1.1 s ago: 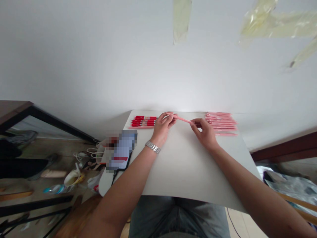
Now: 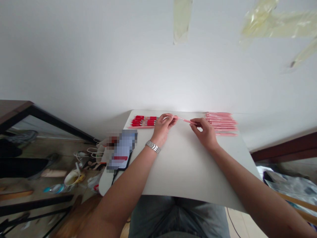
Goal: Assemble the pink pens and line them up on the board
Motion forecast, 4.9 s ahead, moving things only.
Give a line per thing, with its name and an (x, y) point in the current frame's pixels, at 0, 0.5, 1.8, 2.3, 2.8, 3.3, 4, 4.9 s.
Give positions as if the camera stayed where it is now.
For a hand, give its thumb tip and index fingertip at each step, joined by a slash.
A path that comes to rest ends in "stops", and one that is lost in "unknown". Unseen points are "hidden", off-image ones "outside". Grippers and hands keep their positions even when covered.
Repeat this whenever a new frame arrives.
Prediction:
pink pen: (180, 119) (180, 119) (181, 119) (180, 118) (190, 122) (191, 135) stops
left hand: (173, 116)/(171, 117) (174, 115)/(173, 116) (174, 115)/(173, 117) (174, 115)/(173, 117) (183, 124)/(179, 125) (193, 136)/(192, 134) (195, 138)/(190, 136) (194, 138)/(191, 137)
right hand: (192, 125)/(191, 122) (192, 124)/(192, 124) (192, 124)/(192, 122) (192, 124)/(192, 122) (201, 119)/(198, 116) (196, 120)/(199, 117) (191, 124)/(192, 118) (191, 124)/(192, 119)

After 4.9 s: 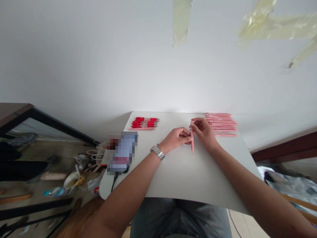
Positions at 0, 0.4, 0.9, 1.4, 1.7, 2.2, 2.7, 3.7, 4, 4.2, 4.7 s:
pink pen: (192, 136) (192, 136) (192, 136) (192, 135) (192, 136) (192, 134) (191, 132) (213, 118) (221, 116) stops
left hand: (195, 139)/(192, 138) (195, 138)/(192, 137) (195, 138)/(191, 136) (194, 138)/(191, 136) (194, 138)/(191, 136) (195, 138)/(192, 136) (193, 135)/(191, 133) (184, 126)/(182, 127) stops
right hand: (192, 124)/(193, 120) (192, 124)/(193, 120) (191, 125)/(193, 120) (191, 125)/(193, 120) (192, 125)/(193, 120) (192, 125)/(193, 118) (195, 123)/(193, 123) (212, 116)/(211, 116) (220, 116)/(217, 115) (220, 117)/(218, 116) (218, 120)/(216, 119)

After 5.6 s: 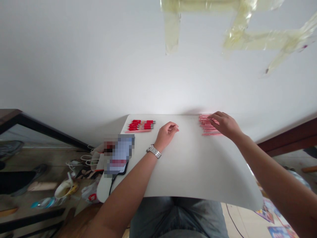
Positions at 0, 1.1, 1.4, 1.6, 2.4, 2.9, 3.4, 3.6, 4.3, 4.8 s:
pink pen: (138, 131) (138, 131) (138, 131) (138, 131) (138, 131) (138, 131) (138, 131) (138, 131) (138, 132) (143, 126)
left hand: (178, 127)/(178, 128) (176, 126)/(176, 128) (173, 125)/(173, 128) (174, 126)/(174, 128) (174, 127)/(174, 129) (174, 127)/(175, 129) (164, 127)/(165, 128) (154, 128)/(155, 128) (142, 132)/(143, 132) (146, 124)/(143, 126)
right hand: (211, 120)/(208, 119) (184, 125)/(187, 128) (184, 127)/(186, 130) stops

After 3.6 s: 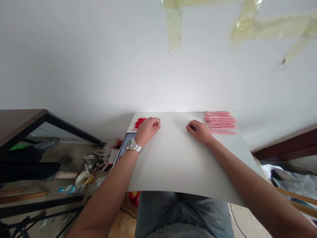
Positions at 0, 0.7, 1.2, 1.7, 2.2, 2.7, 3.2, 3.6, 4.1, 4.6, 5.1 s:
pink pen: (143, 129) (144, 129) (147, 123) (163, 120) (181, 123) (179, 123) (180, 122) (181, 122) (184, 121) (182, 121) (182, 117)
left hand: (160, 125)/(161, 125) (148, 129)/(149, 129) (152, 121)/(148, 123) (163, 117)/(159, 116) (178, 118)/(175, 119) (177, 120)/(175, 119) (179, 121)/(176, 121) (181, 123)/(179, 122) (178, 120)/(177, 120) (178, 120)/(178, 119) (171, 117)/(170, 115)
right hand: (188, 127)/(189, 130) (188, 127)/(189, 130) (188, 127)/(189, 130) (188, 127)/(189, 129) (188, 127)/(190, 130) (188, 126)/(190, 129) (189, 125)/(188, 126) (187, 126)/(186, 126) (190, 125)/(189, 124) (190, 126)/(189, 124) (197, 119)/(197, 118)

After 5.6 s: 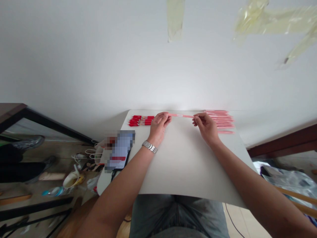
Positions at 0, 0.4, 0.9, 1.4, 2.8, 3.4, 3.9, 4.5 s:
pink pen: (180, 116) (181, 116) (181, 116) (181, 117) (182, 124) stops
left hand: (168, 115)/(167, 114) (169, 115)/(168, 115) (169, 116)/(168, 115) (169, 116)/(168, 115) (176, 121)/(175, 120) (177, 120)/(181, 122) (177, 120)/(180, 122) (177, 121)/(179, 120)
right hand: (195, 117)/(195, 117) (196, 117)/(195, 118) (196, 117)/(195, 117) (196, 117)/(196, 118) (186, 126)/(184, 123) (184, 125)/(182, 133) (184, 127)/(183, 133) (183, 128)/(183, 127)

